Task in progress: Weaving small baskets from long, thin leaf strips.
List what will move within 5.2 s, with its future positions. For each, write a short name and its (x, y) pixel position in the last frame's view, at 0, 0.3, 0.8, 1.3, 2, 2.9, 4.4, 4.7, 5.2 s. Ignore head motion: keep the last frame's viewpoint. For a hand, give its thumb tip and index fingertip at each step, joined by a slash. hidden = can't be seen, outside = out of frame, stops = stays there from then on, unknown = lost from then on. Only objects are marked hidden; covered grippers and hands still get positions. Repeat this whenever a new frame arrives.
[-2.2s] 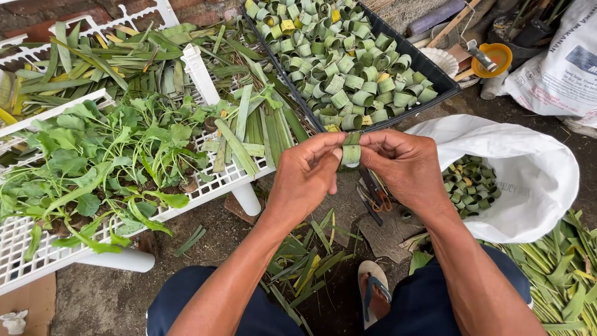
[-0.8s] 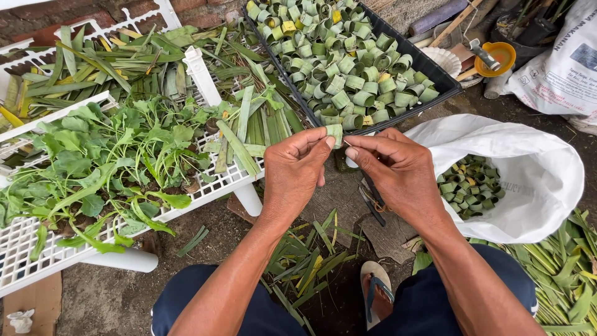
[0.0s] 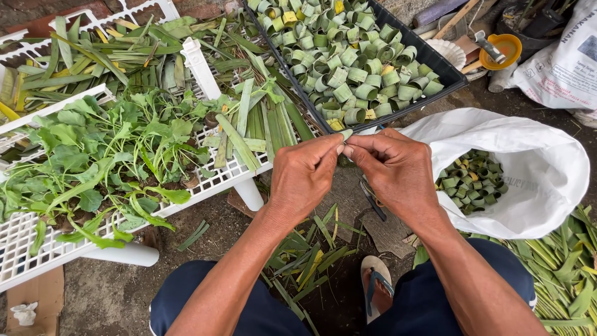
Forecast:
small rolled leaf ring: (345, 135) (343, 134) (346, 151) (347, 139) (407, 88) hidden hidden hidden hidden
bunch of green leaf strips: (279, 129) (279, 129) (279, 129) (279, 129) (279, 129) (279, 129) (272, 125) (278, 123) (254, 128)
thin pinning stick: (361, 140) (366, 141) (437, 142) (359, 144) hidden (443, 206) (308, 147) (309, 152) (386, 183)
left hand: (333, 148)/(345, 136) (338, 141)/(342, 131) (337, 158)/(344, 153) (342, 152)/(346, 144) (400, 95)/(400, 90) (296, 40)/(303, 43) (247, 140)/(259, 145) (262, 133)/(273, 144) (260, 128)/(265, 116)
right hand: (350, 148)/(349, 135) (357, 138)/(352, 131) (355, 148)/(349, 146) (359, 147)/(351, 143) (429, 100)/(418, 95) (489, 86)/(485, 87) (297, 153)/(301, 146) (297, 151)/(300, 150) (288, 181)/(288, 155)

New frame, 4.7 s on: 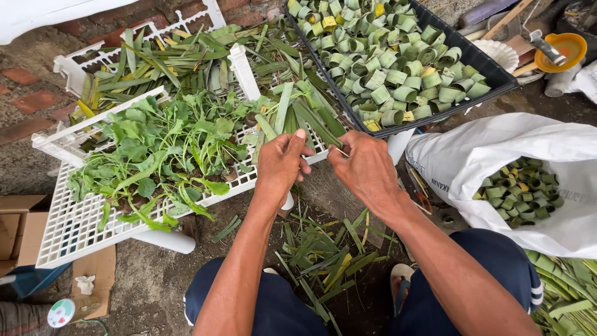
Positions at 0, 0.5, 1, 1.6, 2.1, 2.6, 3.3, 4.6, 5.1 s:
bunch of green leaf strips: (315, 124) (293, 127) (353, 135) (365, 146) (367, 145) (357, 156) (354, 150) (360, 179) (303, 140)
thin pinning stick: (343, 153) (422, 185) hidden hidden hidden (420, 178) (411, 186) (410, 177) hidden
left hand: (300, 133)/(309, 144) (298, 129)/(303, 117) (345, 145)/(362, 143) (366, 164)/(367, 154) (362, 154)/(370, 152) (357, 153)/(369, 166) (358, 150)/(359, 175) (375, 160)/(390, 178) (325, 129)/(327, 137)
right hand: (332, 151)/(335, 150) (323, 179)/(324, 154) (378, 127)/(380, 111) (381, 121)/(376, 120) (392, 120)/(379, 125) (394, 116)/(382, 122) (383, 131)/(376, 130) (374, 129)/(369, 117) (356, 189)/(347, 185)

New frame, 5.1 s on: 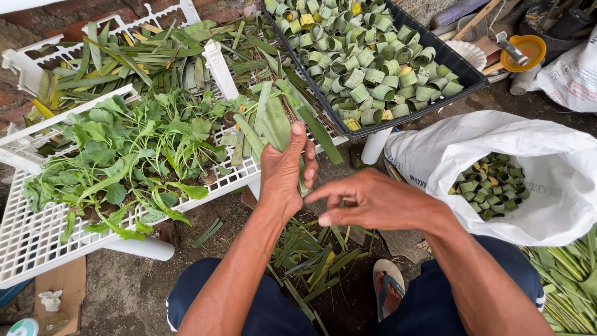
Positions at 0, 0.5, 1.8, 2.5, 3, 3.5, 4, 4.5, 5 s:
bunch of green leaf strips: (283, 140) (324, 158) (316, 153) (317, 148) (310, 144) (304, 142) (297, 140) (324, 153) (307, 148)
leaf strip rolled into a ring: hidden hidden (353, 151) (345, 152) (345, 152) (339, 145) (330, 138) (341, 135) (346, 148)
thin pinning stick: hidden hidden hidden (391, 185) (382, 165) (373, 146) hidden hidden hidden
left hand: (305, 129)/(307, 137) (345, 159)/(352, 152) (349, 169)/(348, 163) (344, 159)/(343, 152) (341, 157)/(341, 150) (332, 149)/(331, 141) (328, 144)/(327, 135) (335, 145)/(335, 133) (340, 157)/(342, 153)
right hand: (338, 189)/(328, 186) (357, 132)/(360, 102) (366, 130)/(357, 120) (363, 132)/(356, 122) (364, 134)/(359, 124) (360, 141)/(355, 131) (356, 141)/(353, 131) (340, 143)/(338, 134) (360, 149)/(352, 143)

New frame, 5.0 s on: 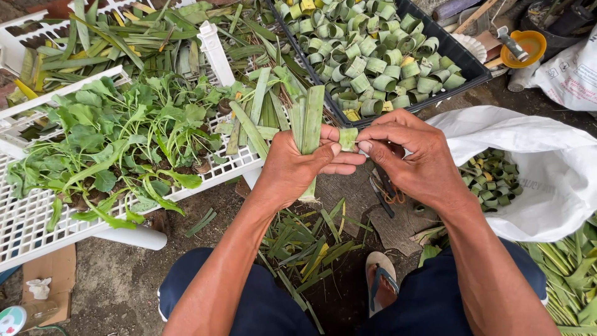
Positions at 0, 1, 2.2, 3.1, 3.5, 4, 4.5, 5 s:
bunch of green leaf strips: (308, 138) (311, 143) (327, 138) (325, 137) (331, 138) (362, 145) (374, 117) (335, 88)
leaf strip rolled into a ring: (348, 139) (350, 151) (366, 147) (367, 144) (371, 146) (384, 133) (397, 102) hidden
thin pinning stick: hidden (397, 159) hidden (485, 171) (476, 168) hidden hidden hidden
left hand: (341, 148)/(344, 144) (343, 159)/(346, 150) (360, 151)/(363, 144) (357, 149)/(361, 142) (363, 150)/(370, 143) (361, 154)/(365, 141) (391, 109)/(389, 107) (350, 59)/(359, 68)
right hand: (363, 141)/(354, 134) (363, 152)/(356, 145) (383, 149)/(375, 142) (388, 148)/(379, 140) (386, 147)/(378, 141) (376, 146)/(367, 143) (435, 102)/(425, 100) (458, 94)/(449, 87)

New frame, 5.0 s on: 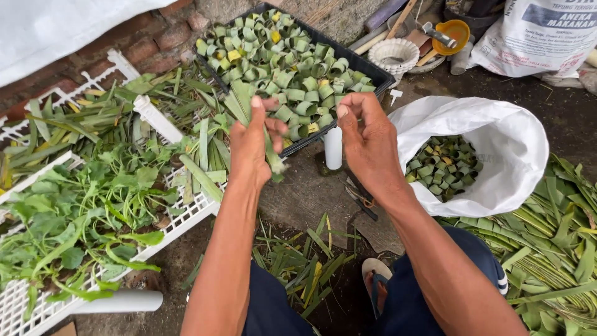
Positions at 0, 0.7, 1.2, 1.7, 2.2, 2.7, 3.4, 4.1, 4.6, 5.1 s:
bunch of green leaf strips: (256, 126) (268, 170) (268, 168) (253, 163) (258, 164) (237, 155) (250, 160) (249, 161) (238, 154) (269, 165)
leaf strip rolled into a ring: hidden hidden (282, 148) (282, 163) (294, 166) (277, 154) (283, 164) (278, 161) (269, 152) (279, 151)
left hand: (258, 100)/(274, 103) (291, 173)/(291, 167) (293, 173)/(291, 173) (279, 163)/(283, 168) (287, 176)/(290, 171) (267, 161)/(246, 133) (276, 160)/(276, 158) (283, 167)/(279, 163) (273, 156)/(269, 149) (276, 161)/(276, 153)
right hand: (346, 110)/(339, 106) (293, 136)/(286, 113) (297, 131)/(302, 123) (299, 136)/(286, 121) (300, 130)/(291, 121) (278, 156)/(282, 137) (289, 157)/(274, 148) (289, 156)/(274, 147) (284, 161)/(272, 145) (290, 168)/(277, 152)

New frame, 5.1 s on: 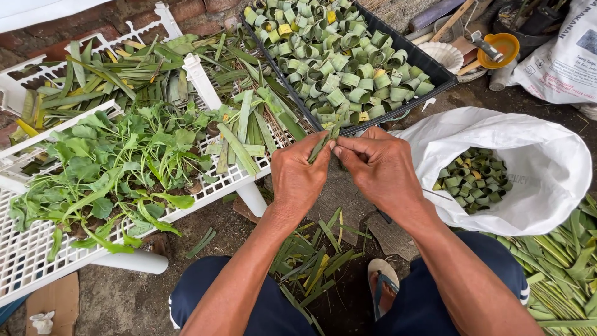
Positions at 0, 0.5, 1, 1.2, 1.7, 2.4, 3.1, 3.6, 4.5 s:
bunch of green leaf strips: (320, 147) (294, 135) (298, 140) (301, 142) (320, 137) (310, 73) (300, 110) (302, 114) (310, 123)
leaf strip rolled into a ring: (334, 133) (333, 137) (335, 143) (337, 146) (344, 137) (346, 60) hidden hidden hidden
thin pinning stick: (429, 192) (431, 175) (433, 157) (432, 157) (435, 167) hidden hidden hidden hidden
left hand: (328, 143)/(329, 135) (331, 145)/(336, 134) (331, 151)/(335, 143) (332, 154)/(335, 145) (345, 153)/(343, 145) (339, 62)/(333, 64) (305, 106)/(312, 95) (312, 122)/(315, 112) (326, 139)/(329, 137)
right hand: (343, 152)/(333, 134) (350, 141)/(340, 134) (348, 140)/(338, 138) (349, 145)/(339, 143) (352, 146)/(346, 140) (414, 119)/(407, 119) (402, 129)/(383, 124) (343, 166)/(327, 164) (348, 127)/(340, 98)

